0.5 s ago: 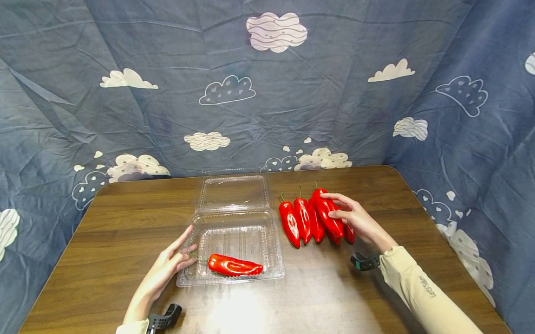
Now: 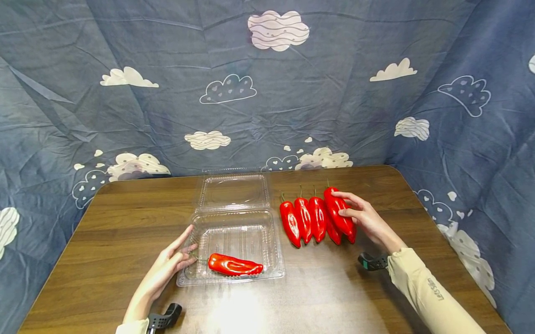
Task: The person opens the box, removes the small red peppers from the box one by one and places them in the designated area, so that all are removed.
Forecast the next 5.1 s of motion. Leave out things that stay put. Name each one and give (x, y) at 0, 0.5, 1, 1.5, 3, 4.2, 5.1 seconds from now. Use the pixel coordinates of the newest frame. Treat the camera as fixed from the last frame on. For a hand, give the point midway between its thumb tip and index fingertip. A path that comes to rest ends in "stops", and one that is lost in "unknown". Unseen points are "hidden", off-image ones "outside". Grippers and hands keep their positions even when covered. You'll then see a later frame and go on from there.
red pepper: (339, 212) (349, 212) (360, 212) (364, 215) (360, 217) stops
right hand: (341, 202) (352, 201) (362, 201) (366, 203) (371, 201) (328, 200) (289, 211)

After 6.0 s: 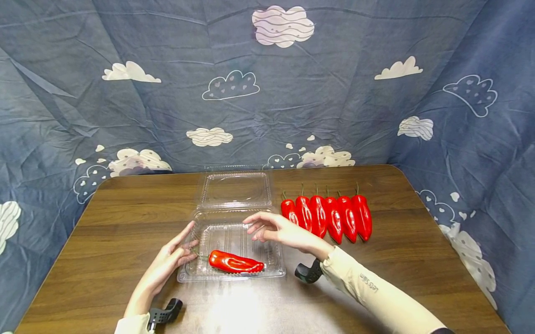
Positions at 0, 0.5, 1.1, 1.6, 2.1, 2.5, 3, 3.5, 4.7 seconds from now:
red pepper: (236, 263) (236, 263) (235, 263) (237, 266) (239, 260) (244, 251) (256, 238) (275, 231) (323, 222)
right hand: (260, 228) (247, 244) (240, 259) (241, 259) (244, 256) (249, 246) (260, 233) (277, 222) (325, 211)

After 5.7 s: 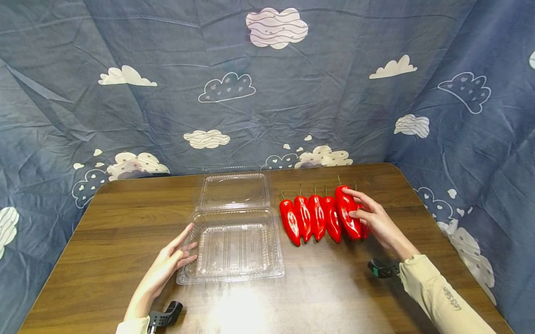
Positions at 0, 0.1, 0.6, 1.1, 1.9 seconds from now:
red pepper: (349, 212) (352, 212) (366, 209) (379, 212) (379, 216)
right hand: (351, 200) (354, 199) (369, 196) (382, 199) (382, 205)

